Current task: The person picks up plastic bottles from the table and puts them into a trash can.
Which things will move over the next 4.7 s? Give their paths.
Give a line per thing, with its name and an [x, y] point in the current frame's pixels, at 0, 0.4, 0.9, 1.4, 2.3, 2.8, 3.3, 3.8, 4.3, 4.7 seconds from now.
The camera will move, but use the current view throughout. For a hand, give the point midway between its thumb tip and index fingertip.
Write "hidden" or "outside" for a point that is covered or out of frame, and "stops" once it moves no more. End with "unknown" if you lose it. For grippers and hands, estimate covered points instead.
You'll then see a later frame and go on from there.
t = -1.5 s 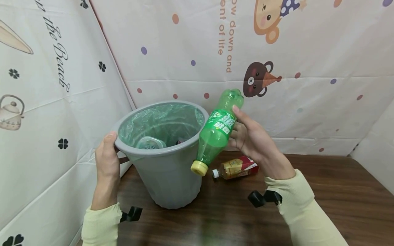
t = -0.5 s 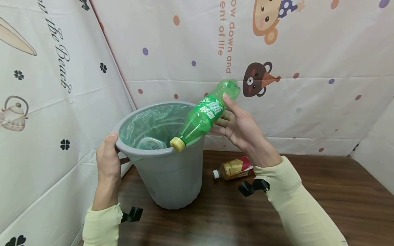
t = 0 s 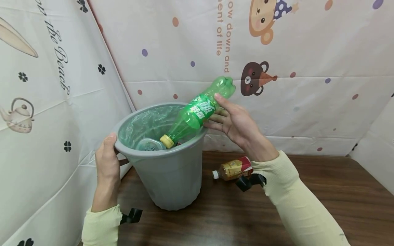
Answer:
green soda bottle with yellow cap: [200, 111] [199, 107] [195, 109] [178, 139] stops
right hand: [216, 96] [213, 93] [211, 95] [211, 99] [224, 104] [230, 114] [234, 127] [237, 139] [242, 150] [246, 154]

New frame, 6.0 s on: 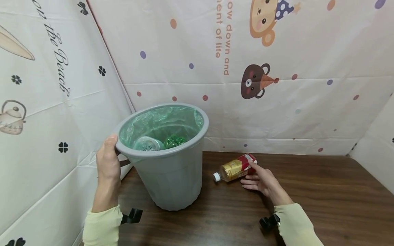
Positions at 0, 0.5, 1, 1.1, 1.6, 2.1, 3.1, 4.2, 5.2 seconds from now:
tea bottle with red and gold label: [237, 168] [237, 167] [236, 167] [236, 167] [238, 167] [238, 167] [239, 156] [235, 146] [231, 129]
right hand: [254, 167] [247, 164] [248, 161] [247, 162] [245, 163] [245, 163] [247, 151] [243, 140] [240, 120]

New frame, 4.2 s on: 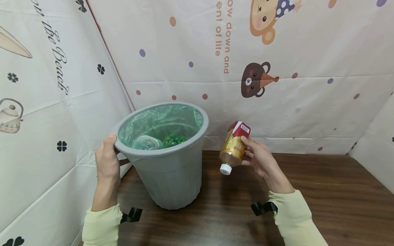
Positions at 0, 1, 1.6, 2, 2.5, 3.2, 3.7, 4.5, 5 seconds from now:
tea bottle with red and gold label: [235, 145] [231, 128] [225, 121] [220, 117] [212, 112] [206, 104] [209, 98] [200, 98] [168, 127]
right hand: [242, 139] [240, 119] [235, 112] [230, 107] [224, 103] [222, 97] [223, 91] [215, 91] [215, 96]

